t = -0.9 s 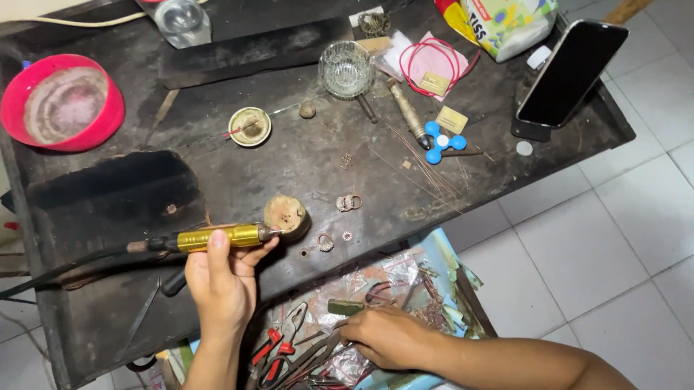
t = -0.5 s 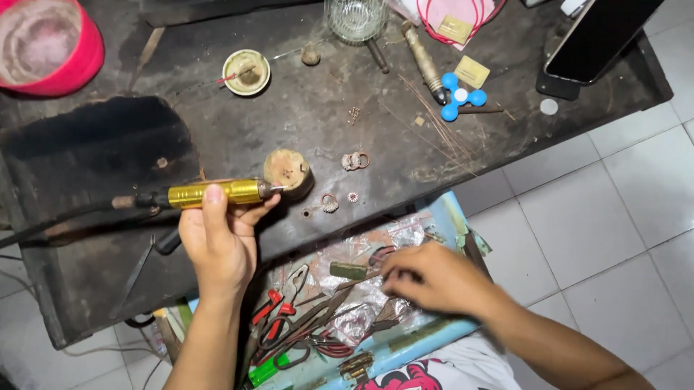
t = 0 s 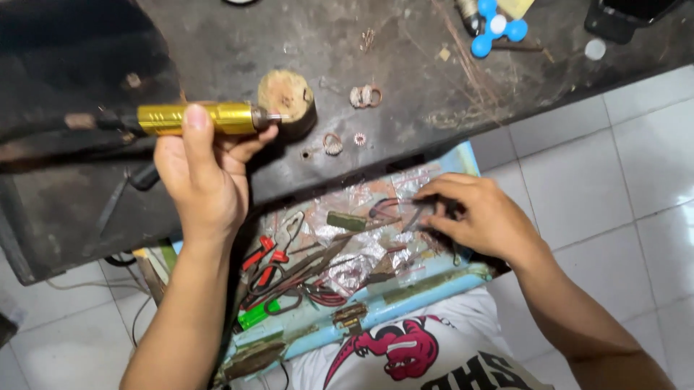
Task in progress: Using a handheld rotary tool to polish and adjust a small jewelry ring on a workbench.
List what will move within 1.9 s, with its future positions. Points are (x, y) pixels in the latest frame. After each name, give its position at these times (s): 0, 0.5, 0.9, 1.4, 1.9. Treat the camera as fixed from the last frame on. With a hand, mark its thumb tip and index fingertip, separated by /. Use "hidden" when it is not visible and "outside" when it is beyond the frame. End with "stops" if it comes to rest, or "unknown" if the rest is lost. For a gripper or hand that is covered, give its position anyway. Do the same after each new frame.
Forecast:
gold rotary tool: (198, 118) (197, 118) (197, 119) (198, 120) (211, 126)
small clear plastic pouch: (421, 208) (428, 175) (425, 175) (402, 182) (402, 182)
crinkled clear plastic bag: (351, 271) (351, 271) (351, 271) (331, 280) (364, 250)
right hand: (424, 220)/(416, 200) (442, 179)/(440, 176) (446, 170)/(450, 161) (340, 304)/(320, 271) (380, 282)/(361, 278)

